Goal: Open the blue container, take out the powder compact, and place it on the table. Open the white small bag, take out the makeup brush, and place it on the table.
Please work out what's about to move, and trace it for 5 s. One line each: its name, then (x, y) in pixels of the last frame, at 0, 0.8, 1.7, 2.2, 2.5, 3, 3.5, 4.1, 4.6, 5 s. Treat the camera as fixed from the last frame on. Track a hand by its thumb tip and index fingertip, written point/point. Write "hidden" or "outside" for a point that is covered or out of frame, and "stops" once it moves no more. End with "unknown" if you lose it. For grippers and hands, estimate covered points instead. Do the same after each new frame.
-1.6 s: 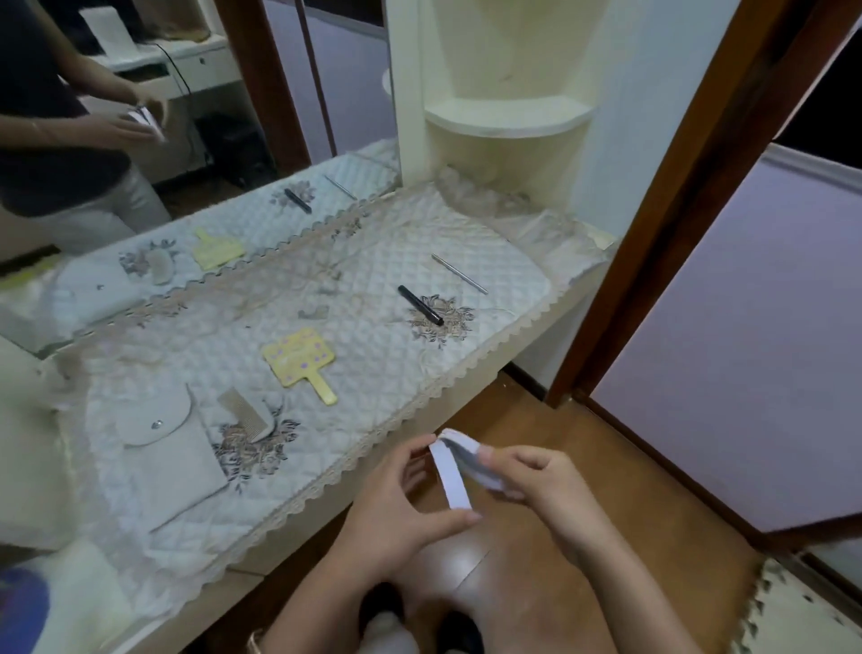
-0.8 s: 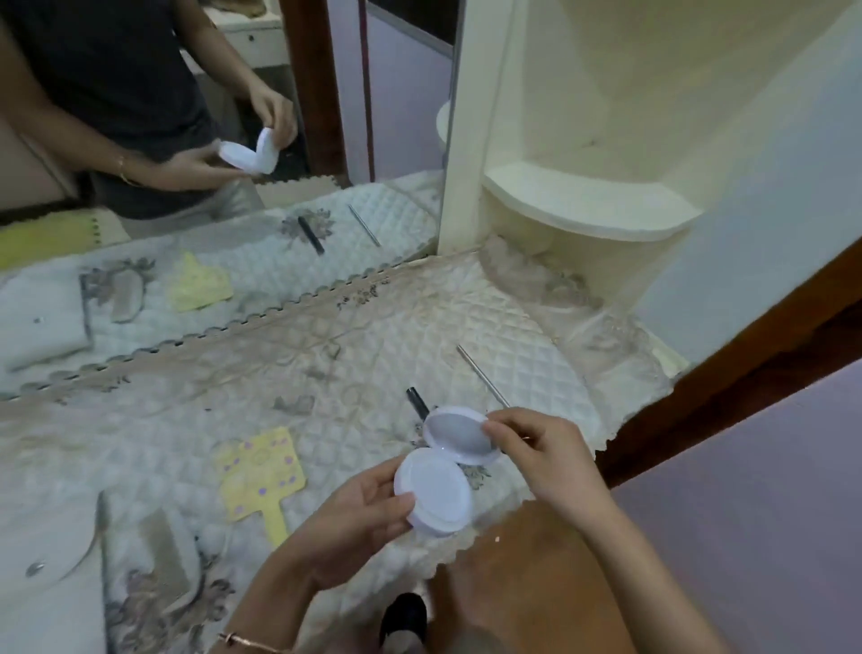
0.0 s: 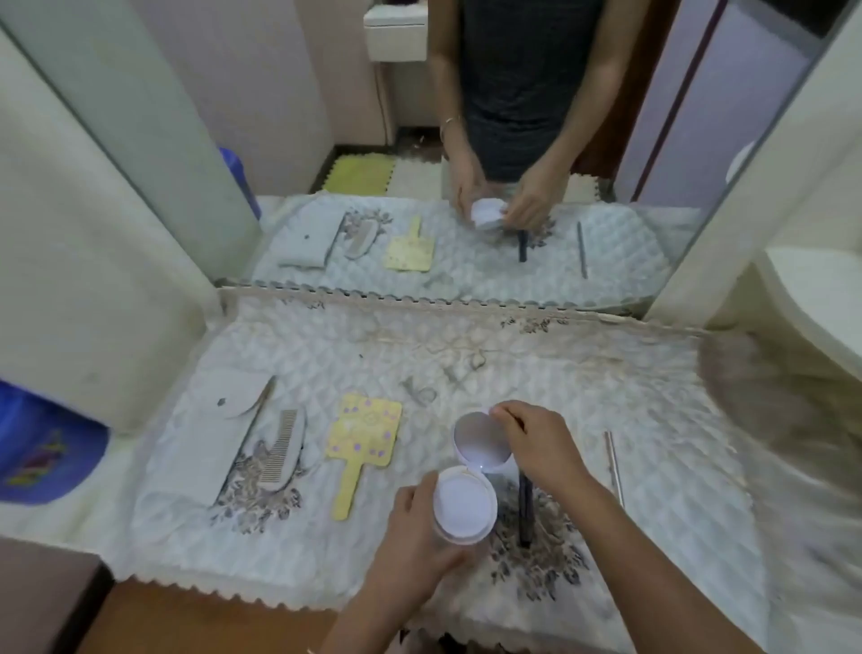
white round powder compact: (473, 479) (453, 455) (447, 447) stops
black makeup pencil: (525, 510) (525, 510) (508, 491) (539, 505) (528, 500) (506, 488) stops
short black pencil cap: (525, 457) (525, 457) (480, 445) (508, 500) (505, 498) (500, 493) stops
thin silver liner brush: (616, 471) (616, 471) (616, 471) (616, 471) (616, 471) (618, 488) (545, 490) (606, 529) (565, 526) (564, 524)
slim silver brush cap: (610, 446) (610, 446) (610, 446) (610, 446) (610, 446) (610, 450) (524, 458) (547, 473) (547, 492) (546, 505)
left hand: (483, 532)/(445, 461) (470, 521)/(434, 483) (469, 426)/(476, 426) (519, 468)/(511, 465) (508, 487)/(493, 497) (495, 478)/(501, 475) (517, 441)/(535, 440) (562, 443)/(547, 448) (546, 481)/(538, 479) (505, 481)/(507, 486)
right hand: (497, 401)/(486, 412) (512, 417)/(505, 411) (504, 506)/(515, 512) (534, 482)/(541, 479) (525, 478)/(528, 477) (615, 493)/(617, 493) (548, 500)/(542, 499) (601, 518)/(596, 511) (564, 500)/(563, 491) (561, 501)/(560, 491)

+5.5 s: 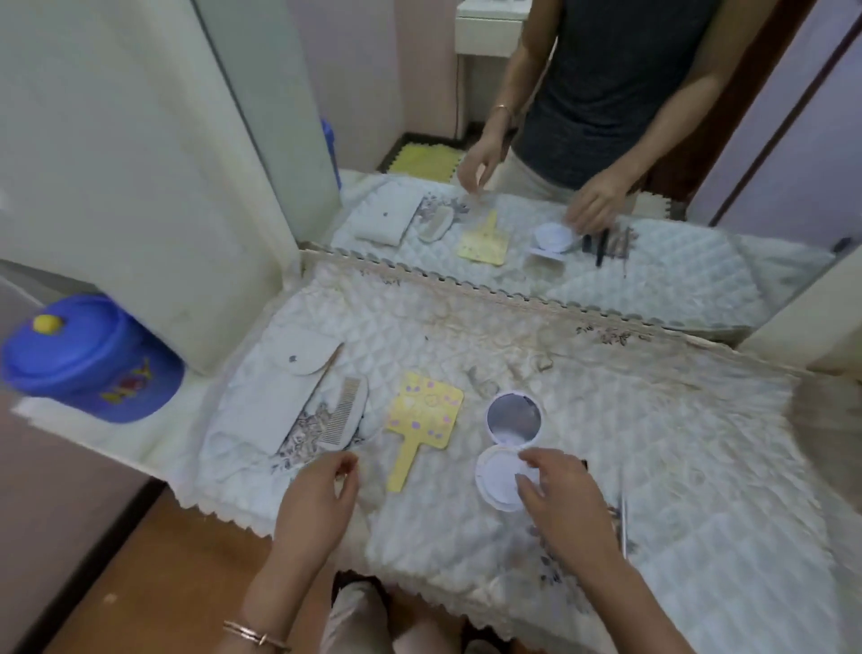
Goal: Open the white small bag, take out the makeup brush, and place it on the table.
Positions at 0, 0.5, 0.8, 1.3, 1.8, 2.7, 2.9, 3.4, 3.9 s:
white snap pouch: (279, 388) (288, 389) (290, 391) (267, 385) (277, 407) (268, 418) (238, 415) (260, 413) (268, 429)
pair of silver makeup brushes: hidden hidden hidden (273, 341) (253, 340) (297, 350) (321, 356) (316, 368) (316, 368)
left hand: (357, 465)/(358, 456) (281, 383)/(268, 352) (290, 380)/(282, 344) (276, 389)/(288, 371) (278, 399)/(291, 385) (265, 417)/(279, 403) (242, 405)/(247, 400) (259, 406)/(268, 399) (276, 420)/(285, 400)
right hand: (521, 473)/(519, 449) (309, 396)/(317, 375) (306, 383)/(308, 345) (316, 295)/(309, 315) (291, 350)/(299, 342) (373, 332)/(367, 333) (403, 325)/(397, 325) (338, 343)/(336, 339) (283, 370)/(289, 378)

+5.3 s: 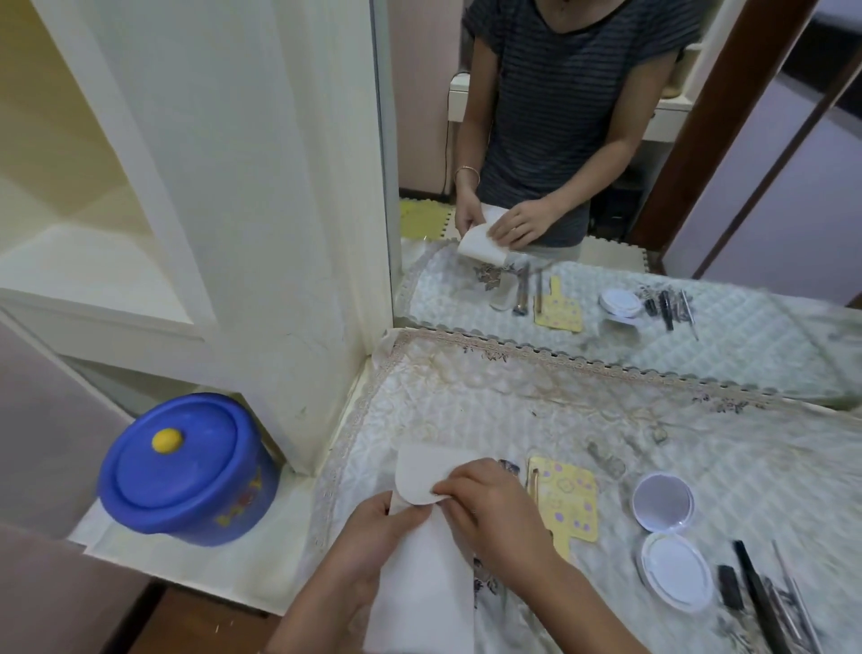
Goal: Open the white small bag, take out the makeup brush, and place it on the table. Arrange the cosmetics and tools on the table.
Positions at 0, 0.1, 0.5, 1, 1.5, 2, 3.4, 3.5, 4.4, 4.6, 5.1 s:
white round powder compact: (671, 539) (671, 539) (671, 539) (671, 539) (671, 539) (671, 539) (671, 539) (671, 539) (671, 539) (680, 518) (646, 524)
white snap pouch: (427, 550) (429, 552) (419, 555) (422, 521) (416, 507) (411, 499) stops
pair of silver makeup brushes: (508, 471) (508, 471) (508, 471) (508, 471) (508, 471) (506, 485) (496, 467) (493, 470) (495, 510) stops
single slim silver makeup brush: (535, 488) (535, 488) (535, 488) (535, 488) (535, 488) (534, 487) (516, 508) stops
white comb: (476, 510) (476, 510) (476, 510) (476, 510) (460, 505) stops
yellow patterned hand mirror: (566, 503) (566, 503) (566, 503) (566, 503) (566, 503) (566, 503) (558, 495) (556, 500) (542, 511) (549, 518) (549, 518)
left hand: (431, 509)/(439, 506) (434, 513)/(443, 510) (437, 506)/(431, 510) (425, 476)/(388, 438) (436, 496)/(434, 453) (472, 534)/(468, 499) (515, 537)/(518, 502) (513, 559)/(515, 518) (500, 560)/(499, 514) (541, 554)/(535, 506) (556, 556)/(557, 507)
right hand: (442, 496)/(431, 494) (441, 500)/(430, 499) (424, 537)/(422, 533) (462, 553)/(484, 507) (449, 557)/(468, 508) (492, 546)/(499, 509) (546, 513)/(547, 502) (539, 523)/(544, 488) (531, 538)/(536, 527) (610, 537)/(628, 511) (620, 577)/(639, 519)

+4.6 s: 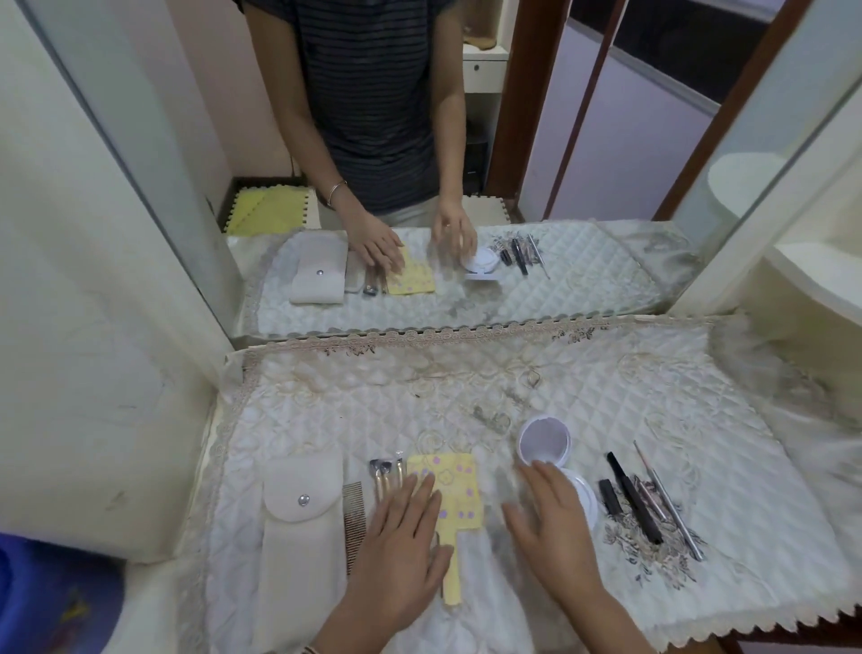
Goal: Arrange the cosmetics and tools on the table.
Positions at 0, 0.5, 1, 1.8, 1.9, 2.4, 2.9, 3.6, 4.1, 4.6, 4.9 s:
white round powder compact: (555, 461) (525, 476) (506, 476) (537, 466) stops
black makeup pencil: (634, 498) (634, 498) (634, 498) (628, 488) (628, 488) (588, 490) (556, 493) stops
short black pencil cap: (609, 496) (609, 496) (609, 496) (609, 496) (613, 502) (546, 498) (546, 508) stops
thin silver liner brush: (669, 503) (669, 503) (669, 503) (669, 503) (669, 503) (669, 503) (669, 503) (666, 487) (608, 509) (591, 514) (587, 513)
slim silver brush cap: (649, 499) (649, 499) (649, 499) (649, 499) (649, 499) (649, 499) (649, 499) (649, 503) (605, 505) (564, 506) (564, 506)
left hand: (447, 540)/(433, 492) (460, 536)/(453, 486) (455, 531)/(450, 500) (623, 536)/(610, 493) (638, 531)/(625, 499) (565, 556)/(564, 495) (555, 532)/(555, 475) (678, 528)/(666, 512) (600, 530)/(592, 507) (560, 559)/(554, 497) (561, 528)/(540, 480)
right hand: (502, 501)/(516, 465) (519, 534)/(528, 467) (494, 521)/(511, 467) (634, 494)/(629, 489) (633, 494)/(626, 488) (596, 497)/(603, 484) (579, 496)/(576, 488) (661, 490)/(671, 501) (604, 503)/(599, 501) (583, 509)/(562, 468) (576, 514)/(560, 476)

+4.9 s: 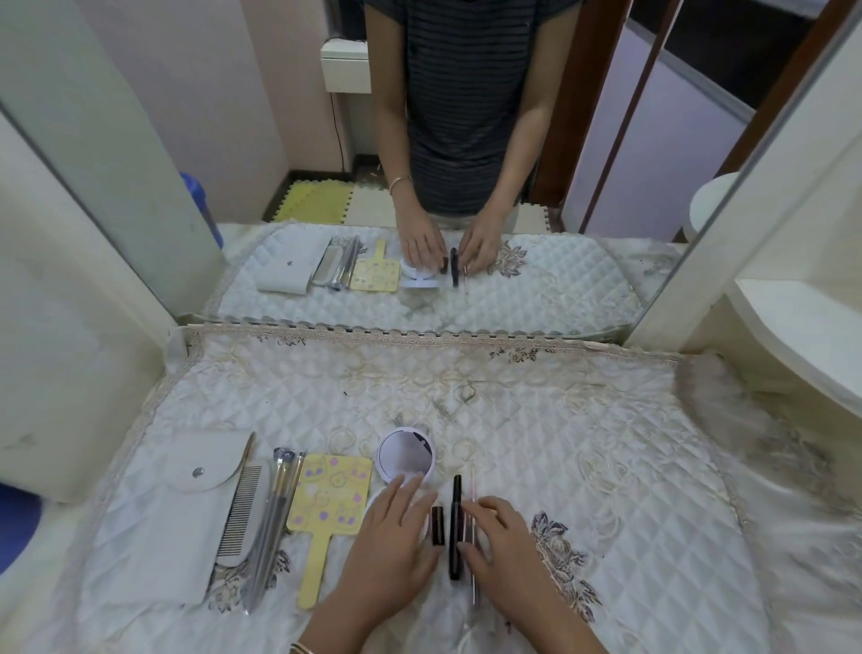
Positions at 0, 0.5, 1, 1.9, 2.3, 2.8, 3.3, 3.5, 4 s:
white round powder compact: (403, 469) (402, 490) stops
thin silver liner brush: (473, 542) (468, 532) (463, 522) (462, 539) (460, 535) stops
white snap pouch: (183, 516) (183, 516) (183, 516) (183, 516) (183, 516) (183, 516) (166, 508) (143, 502) (143, 502)
left hand: (439, 551)/(435, 497) (414, 556)/(399, 502) (447, 560)/(453, 529) (412, 536)/(400, 515) (359, 540)/(349, 515) (204, 533)/(210, 509) (211, 556)/(211, 494) (232, 544)/(242, 497) (268, 538)/(280, 506)
right hand: (460, 540)/(457, 497) (429, 543)/(443, 504) (458, 538)/(456, 511) (444, 539)/(447, 504) (424, 539)/(430, 530) (271, 559)/(296, 525) (260, 544)/(281, 517) (291, 538)/(316, 507) (309, 549)/(321, 510)

